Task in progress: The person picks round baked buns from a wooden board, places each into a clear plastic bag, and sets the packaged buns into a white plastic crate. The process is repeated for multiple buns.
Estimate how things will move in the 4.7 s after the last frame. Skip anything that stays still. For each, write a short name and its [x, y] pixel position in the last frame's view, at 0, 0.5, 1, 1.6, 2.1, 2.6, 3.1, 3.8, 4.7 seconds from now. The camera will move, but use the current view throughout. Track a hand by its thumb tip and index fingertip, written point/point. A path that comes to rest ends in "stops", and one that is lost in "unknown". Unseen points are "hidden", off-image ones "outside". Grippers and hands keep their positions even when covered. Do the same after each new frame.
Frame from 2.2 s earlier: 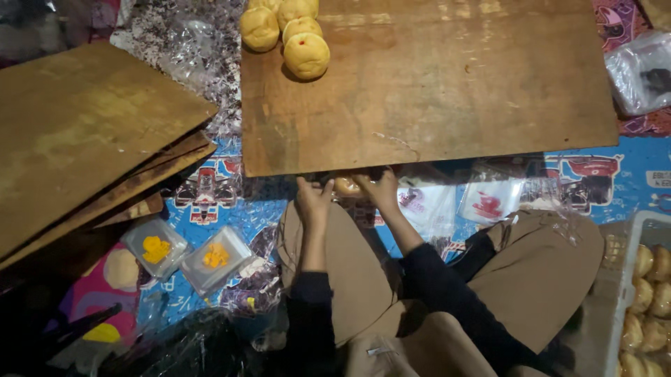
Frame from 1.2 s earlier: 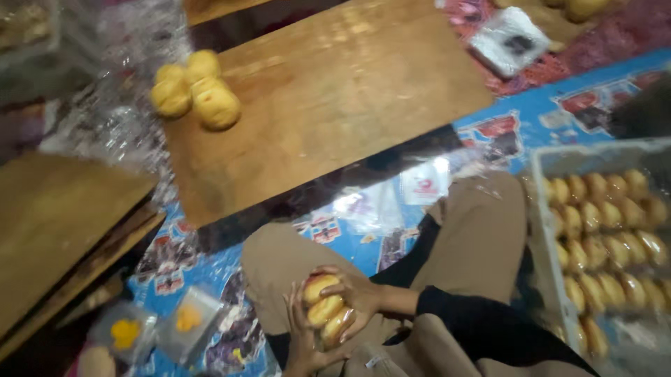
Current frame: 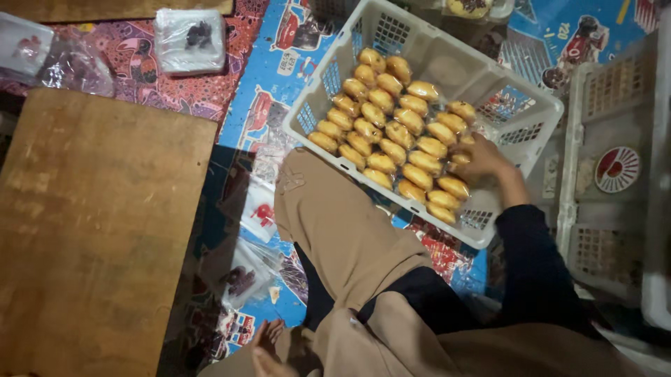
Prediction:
round golden bun: outside outside outside outside outside outside outside outside [194, 365]
clear bag with purple logo: hidden hidden [245, 284] [236, 305] [205, 351] outside outside outside outside
left hand: [260, 348]/[263, 322] outside/[271, 359] outside [236, 323]/[225, 315] outside/[188, 371] outside outside outside outside
right hand: [456, 164]/[455, 143] [342, 183]/[341, 169] [231, 277]/[230, 271] [265, 306]/[248, 314] [236, 337]/[229, 339] outside outside outside [199, 370]/outside

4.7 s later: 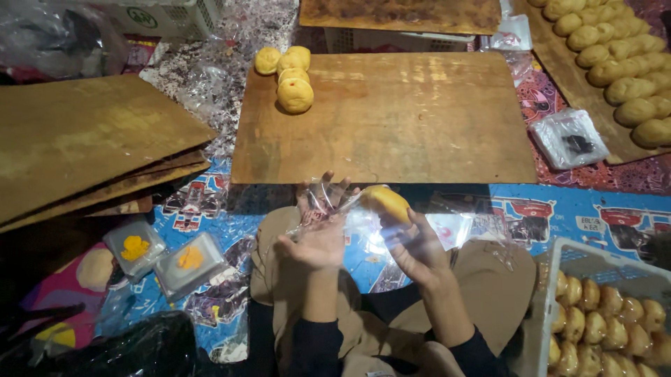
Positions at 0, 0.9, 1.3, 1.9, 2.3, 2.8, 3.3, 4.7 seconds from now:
round golden bun: [386, 205] [342, 203] [386, 268] [395, 263] [330, 242] [310, 246] [638, 352] hidden
clear bag with purple logo: [325, 206] [338, 201] [386, 266] [394, 263] [329, 243] [309, 246] [639, 352] hidden
left hand: [290, 236]/[304, 181] [352, 225]/[369, 190] [372, 244]/[375, 231] [390, 257]/[386, 250] [312, 230]/[316, 219] [288, 251]/[286, 255] [443, 277]/[442, 257] [368, 227]/[360, 214]
right hand: [413, 212]/[392, 206] [384, 239]/[383, 216] [392, 264]/[386, 253] [400, 268]/[397, 254] [449, 218]/[444, 193] [330, 245]/[332, 253] [611, 357]/[639, 355] [405, 251]/[416, 241]

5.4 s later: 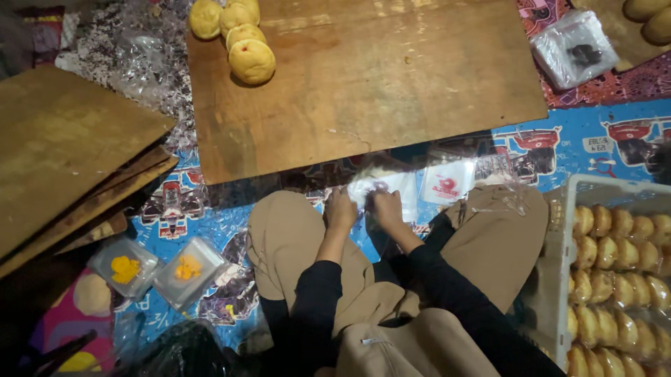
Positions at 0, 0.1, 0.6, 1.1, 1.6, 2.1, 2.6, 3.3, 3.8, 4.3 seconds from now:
round golden bun: [207, 18] [207, 18] [207, 18] [207, 18] [207, 18] [201, 47] [319, 188] [391, 245] [405, 235] [366, 249]
clear bag with purple logo: [377, 193] [376, 193] [384, 202] [412, 199] [203, 240] [198, 242] [254, 200] [394, 249] [410, 242] [370, 255]
left hand: [357, 204]/[345, 188] [357, 200]/[342, 193] [389, 212]/[384, 209] [404, 226]/[400, 212] [186, 241]/[186, 232] [168, 251]/[170, 234] [216, 213]/[215, 176] [375, 209]/[383, 202] [409, 251]/[403, 251] [359, 265]/[358, 261]
right hand: [371, 208]/[373, 203] [374, 208]/[373, 204] [401, 227]/[389, 217] [397, 203]/[389, 176] [190, 34]/[195, 29] [168, 62]/[162, 31] [300, 225]/[296, 180] [398, 247]/[389, 231] [418, 259]/[414, 245] [440, 212]/[434, 200]

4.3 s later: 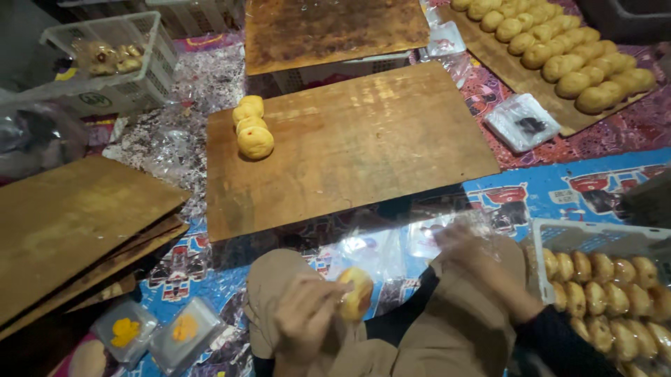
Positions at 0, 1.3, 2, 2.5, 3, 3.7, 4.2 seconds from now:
round golden bun: [353, 292] [312, 243] stops
round bun with red dot: [255, 142] [255, 142] [255, 142] [255, 142] [249, 141] [318, 246] [332, 247]
clear bag with purple logo: [353, 292] [312, 242] stops
clear bag with red logo: hidden [436, 243] [442, 236] [454, 228] [198, 265] [294, 249] [306, 251]
left hand: [339, 292]/[336, 286] [327, 239]/[323, 239] [382, 268]/[368, 247] [442, 246]/[446, 236] [172, 260]/[176, 249] [263, 255]/[270, 229] [296, 271]/[276, 231]
right hand: [422, 260]/[415, 249] [428, 226]/[432, 224] [439, 218]/[438, 220] [436, 240]/[432, 229] [246, 150]/[219, 149] [305, 270]/[319, 211] [325, 283]/[336, 236]

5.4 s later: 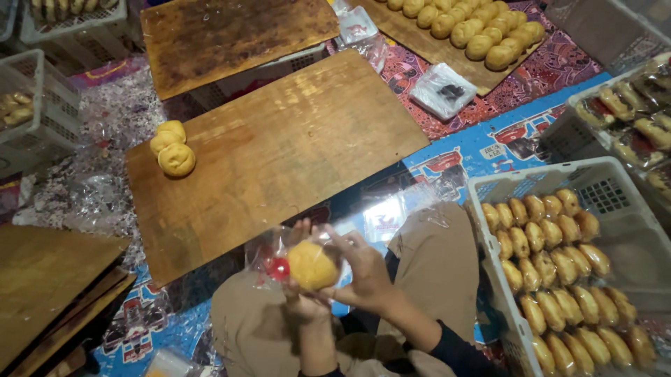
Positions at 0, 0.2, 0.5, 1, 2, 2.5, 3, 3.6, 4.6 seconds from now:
round bun with red dot: [312, 265] [306, 264] [284, 256] [297, 274] [302, 284] [286, 303] [301, 299] [243, 310] [269, 248]
clear bag with red logo: [291, 264] [288, 262] [282, 257] [297, 274] [300, 285] [287, 303] [300, 299] [242, 310] [269, 248]
left hand: [292, 278]/[299, 232] [283, 271]/[292, 237] [305, 272]/[316, 241] [291, 289]/[289, 261] [305, 308]/[297, 301] [286, 338]/[283, 327] [289, 326]/[280, 324] [214, 329]/[219, 329] [329, 251]/[316, 239]
right hand: [317, 291]/[331, 225] [324, 293]/[339, 232] [328, 280]/[332, 238] [317, 298]/[295, 263] [324, 312]/[319, 304] [336, 276]/[326, 265] [341, 288]/[333, 286] [255, 292]/[261, 291] [384, 219]/[382, 220]

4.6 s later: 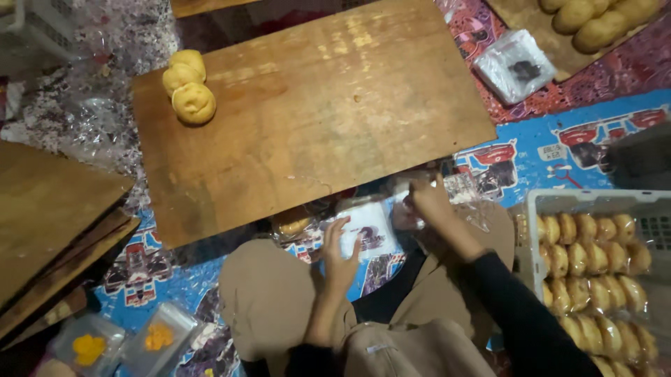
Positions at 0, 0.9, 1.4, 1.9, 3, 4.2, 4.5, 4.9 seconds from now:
round golden bun: [194, 104] [194, 104] [194, 104] [194, 104] [335, 227] [384, 256] [355, 277] [367, 255]
clear bag with red logo: [411, 207] [273, 230] [269, 242] [292, 183] [272, 227] [326, 249] [333, 271] [321, 250]
left hand: [358, 237]/[345, 220] [263, 228]/[259, 211] [266, 248]/[248, 230] [283, 261]/[245, 226] [234, 228]/[243, 205] [314, 254]/[288, 227] [315, 288]/[270, 233] [294, 274]/[284, 209]
right hand: [414, 202]/[411, 202] [295, 247]/[283, 239] [286, 255]/[272, 249] [271, 217]/[258, 178] [343, 248]/[344, 206] [383, 283]/[399, 244] [359, 304]/[373, 254] [367, 285]/[392, 239]

